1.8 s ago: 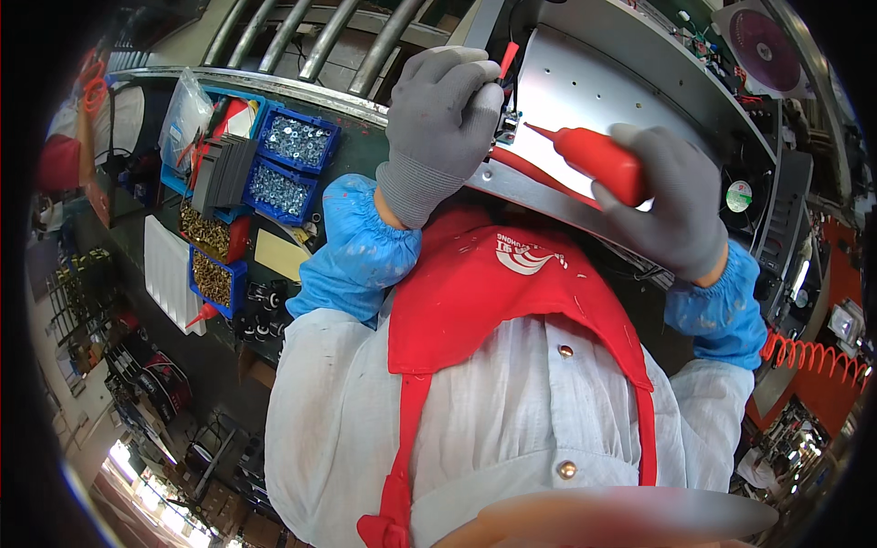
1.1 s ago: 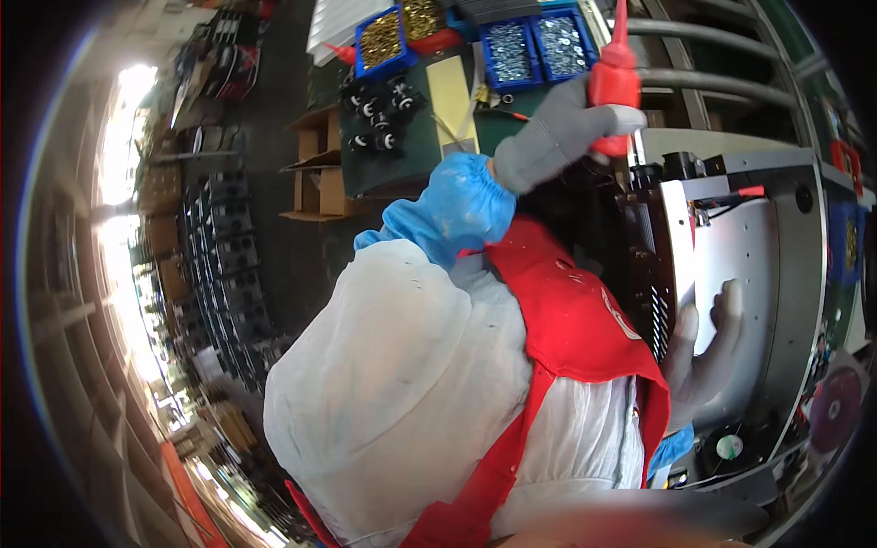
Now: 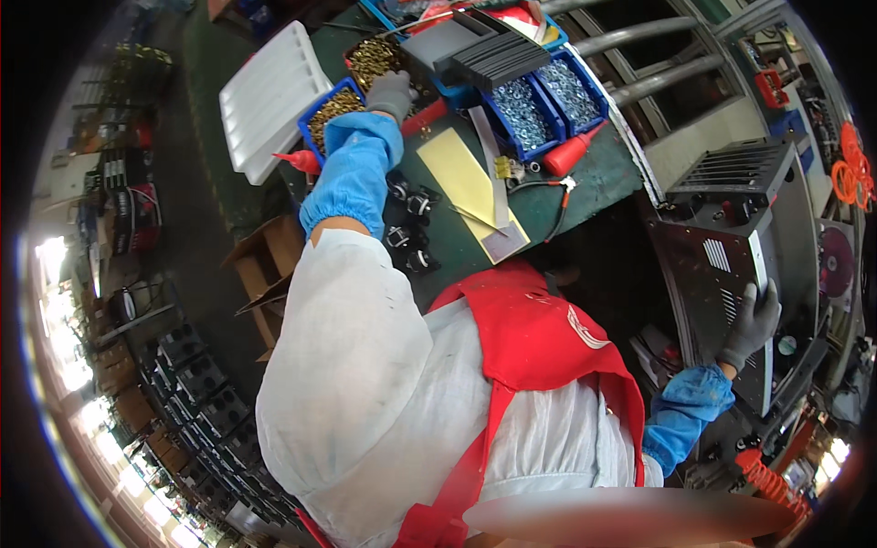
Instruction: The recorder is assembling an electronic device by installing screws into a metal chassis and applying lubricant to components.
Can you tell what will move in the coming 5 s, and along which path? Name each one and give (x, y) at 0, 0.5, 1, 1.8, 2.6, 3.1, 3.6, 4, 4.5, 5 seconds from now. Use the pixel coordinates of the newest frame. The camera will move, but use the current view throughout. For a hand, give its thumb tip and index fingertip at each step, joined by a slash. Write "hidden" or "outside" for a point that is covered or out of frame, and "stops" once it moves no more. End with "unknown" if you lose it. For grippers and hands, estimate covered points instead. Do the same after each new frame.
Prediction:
pneumatic screwdriver: hidden hidden hidden (786, 407) (689, 416) (628, 397) (636, 387) (641, 370) (623, 365) (615, 381)
handful of brass screws: hidden (389, 84) (489, 147) (669, 319) (695, 330) (630, 301) (525, 291) (459, 284) hidden hidden
black swivel caster wheel: hidden hidden hidden hidden hidden (420, 264) (420, 264) (420, 264) (416, 257) (591, 294)
left hand: (413, 93)/(403, 81) (398, 77)/(399, 71) (437, 53)/(458, 42) (680, 300)/(682, 306) (711, 305)/(707, 329) (646, 284)/(643, 298) (634, 282)/(635, 282) (446, 267)/(461, 265) (402, 250)/(423, 267) (590, 272)/(599, 267)
right hand: (754, 285)/(771, 280) (753, 282)/(771, 278) (741, 279)/(759, 275) (788, 407)/(788, 403) (669, 454)/(696, 397) (607, 437)/(643, 372) (649, 422)/(630, 376) (651, 404)/(637, 359) (635, 397)/(619, 351) (608, 414)/(622, 355)

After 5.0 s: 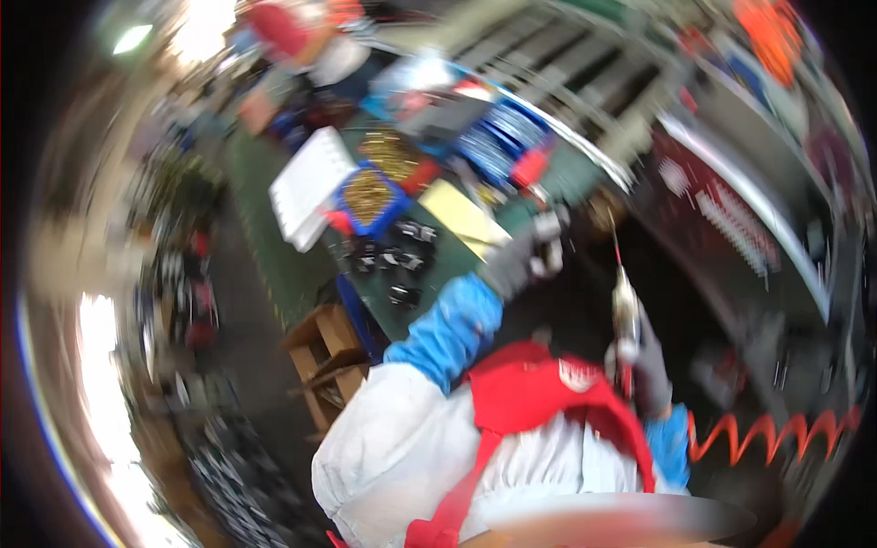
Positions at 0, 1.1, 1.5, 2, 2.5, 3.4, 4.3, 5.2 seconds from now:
pneumatic screwdriver: (625, 322) (744, 395) (755, 388) (760, 392) (762, 388) (735, 411) (724, 390) (758, 374)
black swivel caster wheel: (551, 227) (799, 316) (806, 316) (809, 315) (809, 314) (805, 323) stops
left hand: (555, 224)/(566, 223) (787, 325)/(784, 316) (797, 324)/(791, 315) (798, 324)/(792, 316) (799, 325)/(791, 317) (754, 316)/(752, 323) (741, 281)/(732, 297) (769, 365)/(750, 382)
right hand: (625, 352)/(627, 302) (740, 404)/(754, 373) (756, 390)/(765, 366) (766, 393)/(756, 379) (767, 392)/(762, 371) (733, 430)/(742, 389) (739, 410)/(716, 383) (755, 374)/(764, 353)

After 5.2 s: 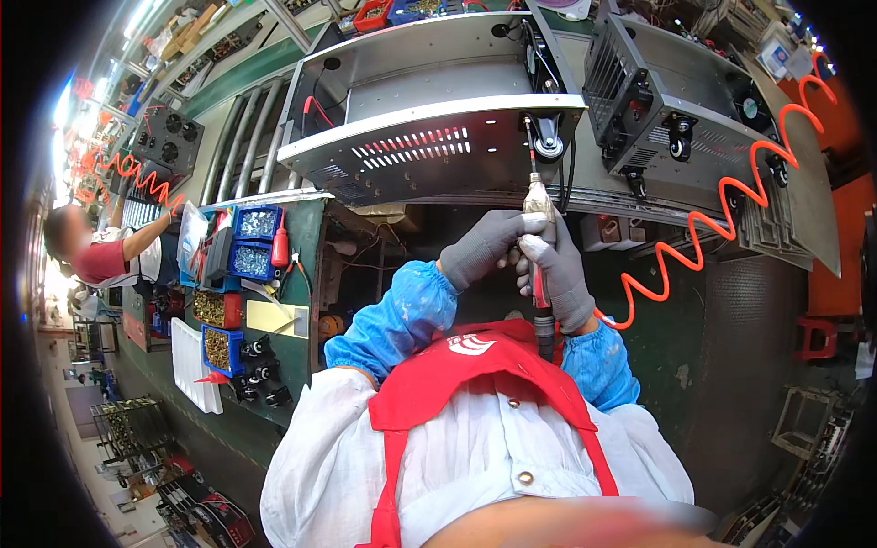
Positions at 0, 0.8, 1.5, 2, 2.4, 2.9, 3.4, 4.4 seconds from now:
pneumatic screwdriver: (540, 233) (544, 240) (440, 307) (405, 302) (374, 303) (368, 312) (383, 322) (489, 302)
black swivel caster wheel: hidden hidden (262, 372) (262, 372) (262, 372) (262, 372) (276, 365) (439, 233)
left hand: (537, 217)/(538, 247) (485, 205)/(504, 200) (349, 230)/(366, 234) (328, 243)/(341, 243) (299, 268)/(313, 267) (266, 380)/(274, 371) (271, 362)/(279, 367) (456, 243)/(457, 243)
right hand: (527, 240)/(539, 206) (533, 258)/(542, 222) (440, 343)/(441, 285) (408, 331)/(406, 283) (385, 280)/(375, 310) (370, 307)/(379, 313) (380, 318)/(388, 320) (484, 314)/(485, 288)

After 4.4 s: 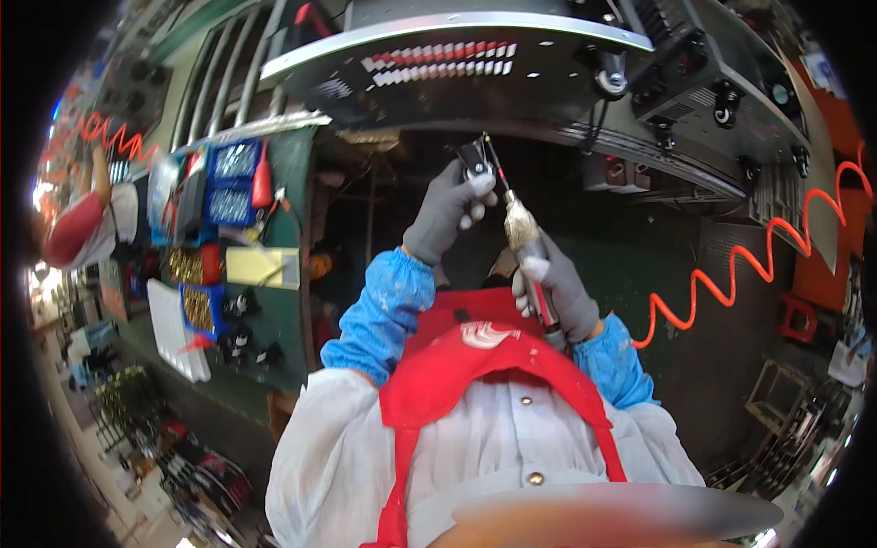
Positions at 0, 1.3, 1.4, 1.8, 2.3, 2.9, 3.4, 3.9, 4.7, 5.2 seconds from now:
pneumatic screwdriver: (528, 247) (583, 196) (583, 193) (582, 190) (585, 206) (571, 251) (564, 260) (562, 263) (554, 204) (549, 196)
handful of brass screws: hidden hidden hidden hidden (540, 150) (520, 169) (514, 178) (519, 183) hidden hidden
black swivel caster wheel: (474, 162) (560, 118) stops
left hand: (490, 175)/(487, 173) (567, 128)/(555, 114) (567, 130)/(553, 115) (568, 130)/(557, 115) (538, 135)/(541, 127) (515, 150)/(528, 151) (510, 160)/(520, 161) (522, 165)/(528, 177) (547, 172)/(549, 193) (546, 174)/(549, 189)
right hand: (527, 262)/(518, 228) (586, 193)/(574, 190) (586, 193)/(574, 190) (583, 190)/(571, 189) (583, 213)/(577, 196) (569, 272)/(567, 236) (562, 280)/(559, 243) (556, 283)/(557, 243) (548, 203)/(545, 187) (537, 199)/(547, 175)

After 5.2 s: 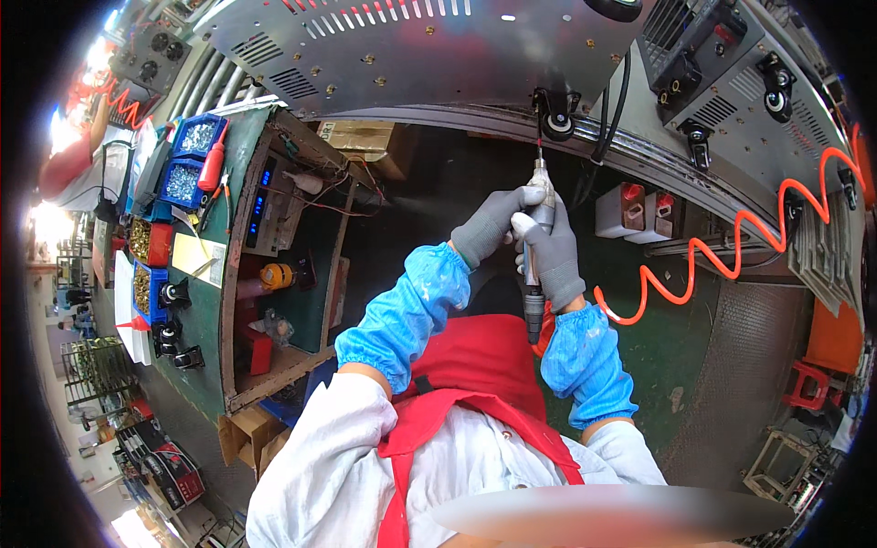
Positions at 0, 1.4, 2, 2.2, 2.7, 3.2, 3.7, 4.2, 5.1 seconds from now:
pneumatic screwdriver: (539, 219) (536, 217) (509, 303) (477, 337) (432, 299) (387, 311) (358, 342) (362, 336) (337, 317)
red plastic stool: hidden hidden hidden (454, 356) (445, 349) (390, 305) hidden hidden hidden
left hand: (536, 188)/(540, 211) (536, 178)/(540, 204) (443, 318)/(442, 316) (449, 336)/(448, 334) (461, 341)/(461, 335) (395, 285)/(394, 287) (310, 228)/(327, 234) (304, 229)/(323, 240) (208, 261)/(227, 249)
right hand: (520, 219)/(540, 192) (524, 201)/(526, 196) (508, 309)/(510, 290) (467, 345)/(479, 329) (405, 313)/(445, 295) (365, 332)/(392, 307) (345, 379)/(369, 322) (346, 374)/(373, 315) (343, 330)/(344, 317)

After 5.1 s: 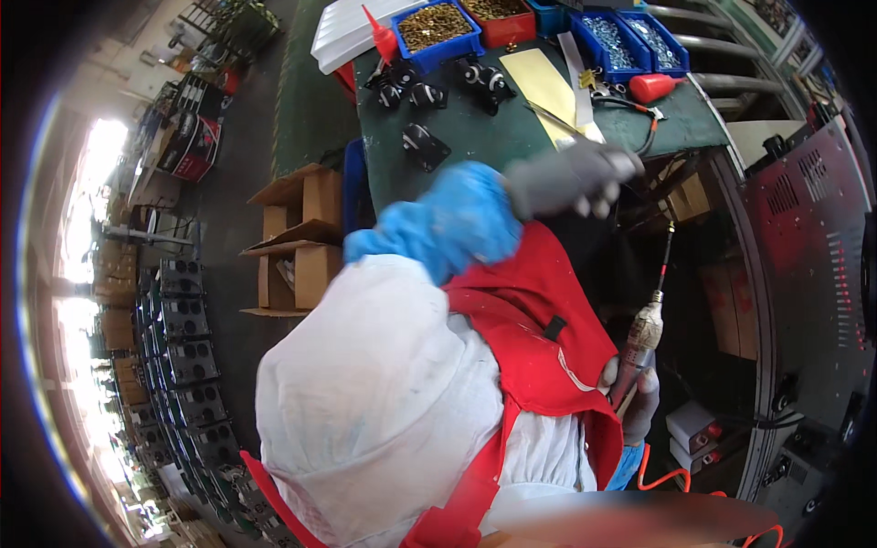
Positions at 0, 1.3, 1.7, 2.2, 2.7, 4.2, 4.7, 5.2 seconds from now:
pneumatic screwdriver: (639, 345) (655, 348) (660, 348) (690, 300) (709, 274) (714, 264) (679, 308) (645, 333)
black swivel caster wheel: (426, 96) (694, 234) (708, 254) (728, 231) (747, 215) stops
left hand: (625, 160)/(629, 170) (696, 219)/(680, 229) (707, 245)/(690, 257) (730, 224)/(714, 237) (747, 214)/(730, 226) (751, 215)/(735, 228) (699, 213)/(704, 218) (704, 223)/(701, 249)
right hand: (650, 372)/(628, 340) (644, 363)/(660, 329) (651, 358)/(666, 333) (692, 298)/(692, 287) (713, 269)/(707, 264) (719, 254)/(708, 258) (672, 307)/(678, 300) (629, 336)/(652, 320)

